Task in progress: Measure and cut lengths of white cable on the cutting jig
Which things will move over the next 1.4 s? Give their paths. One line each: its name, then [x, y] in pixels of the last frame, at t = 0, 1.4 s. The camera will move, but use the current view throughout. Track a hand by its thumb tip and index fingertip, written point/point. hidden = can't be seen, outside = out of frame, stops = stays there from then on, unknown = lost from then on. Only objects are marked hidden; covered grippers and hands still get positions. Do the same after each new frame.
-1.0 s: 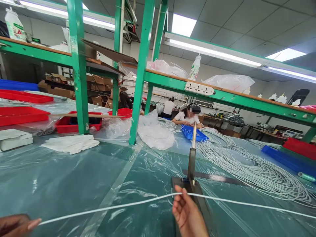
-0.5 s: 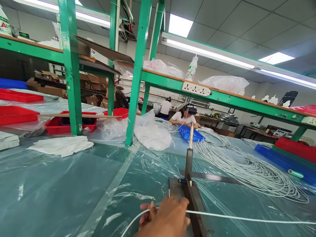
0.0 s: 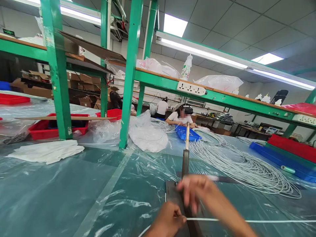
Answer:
white cable: [188, 219] [194, 221]
cutter lever with wooden handle: [187, 151] [231, 223]
left hand: [184, 221]/[183, 228] [189, 219]/[190, 224]
right hand: [189, 173]/[187, 177] [232, 226]/[228, 216]

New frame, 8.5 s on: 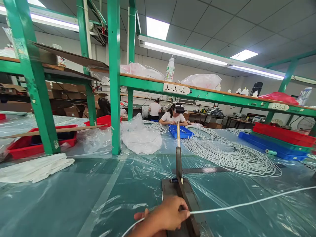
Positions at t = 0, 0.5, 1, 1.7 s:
white cable: [191, 213] [184, 208] [184, 208] [189, 207]
cutter lever with wooden handle: [178, 148] [178, 148] [179, 146] [212, 188]
left hand: [189, 211]/[190, 211] [181, 208]/[179, 214] [179, 208]/[179, 211] [180, 208]/[188, 209]

